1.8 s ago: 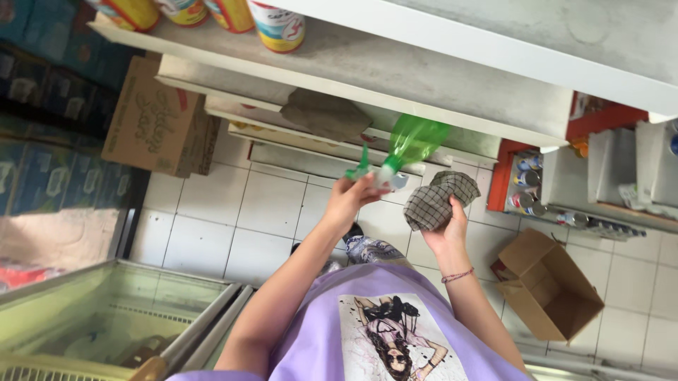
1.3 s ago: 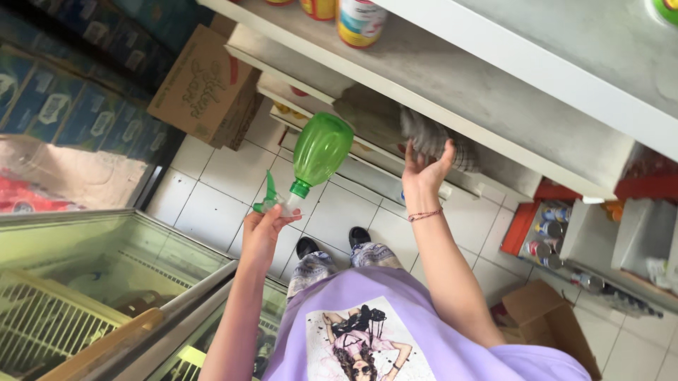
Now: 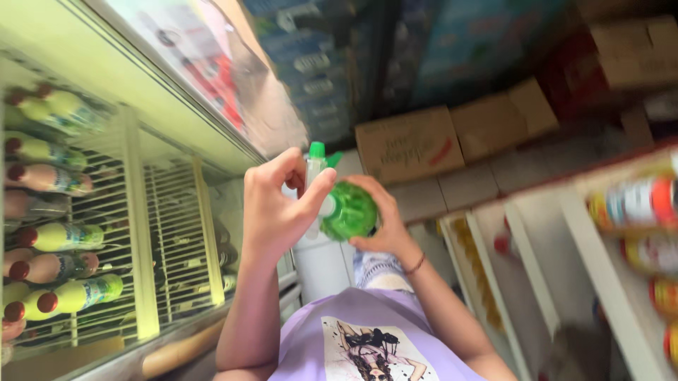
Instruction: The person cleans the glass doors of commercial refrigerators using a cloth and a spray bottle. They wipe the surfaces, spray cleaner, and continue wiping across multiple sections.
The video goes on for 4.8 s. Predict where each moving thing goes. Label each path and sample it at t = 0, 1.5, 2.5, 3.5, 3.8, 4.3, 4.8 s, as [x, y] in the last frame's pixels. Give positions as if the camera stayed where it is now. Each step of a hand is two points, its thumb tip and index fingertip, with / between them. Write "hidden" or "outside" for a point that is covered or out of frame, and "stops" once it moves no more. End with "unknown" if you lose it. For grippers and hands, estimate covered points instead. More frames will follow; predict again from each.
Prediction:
green spray bottle: [343, 207] outside outside [202, 249] [225, 287] [250, 245] [214, 313]
right hand: [349, 238]/[351, 178] [83, 336]/outside outside [242, 264]/[200, 239] [262, 288]/[215, 276] [270, 262]/[244, 239] [249, 296]/[206, 310]

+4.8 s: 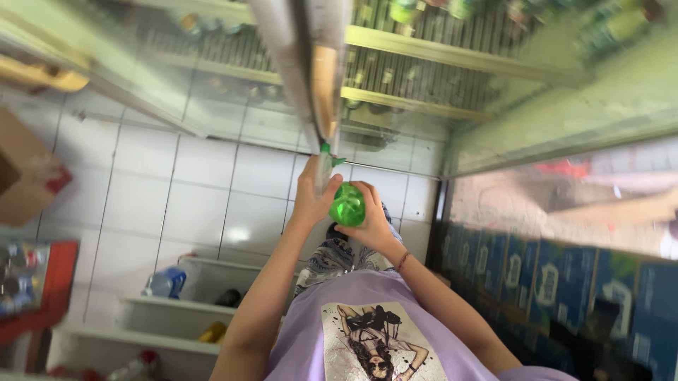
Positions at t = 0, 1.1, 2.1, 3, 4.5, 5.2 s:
green spray bottle: [344, 201] [81, 288] outside outside hidden hidden
left hand: [341, 175]/[333, 157] [139, 328]/[129, 318] outside/[120, 369] [76, 317]/[25, 295] outside unknown
right hand: [337, 229]/[352, 183] [175, 233]/[130, 212] [1, 315]/[20, 310] [176, 268]/[161, 265] outside unknown

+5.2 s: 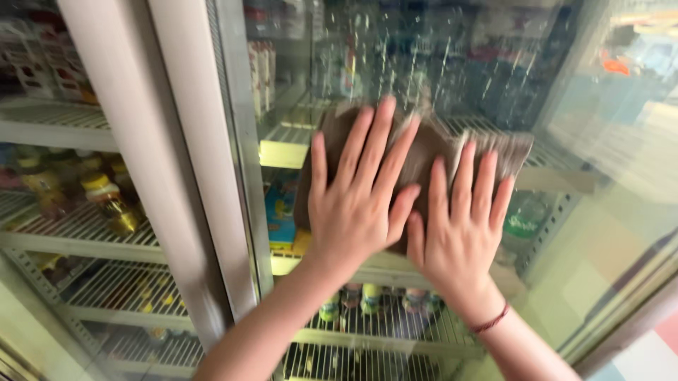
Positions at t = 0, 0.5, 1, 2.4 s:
plain grey-brown cloth: [413, 169] [362, 1] [327, 10] outside
right hand: [414, 210]/[440, 162] outside [330, 91]/outside outside

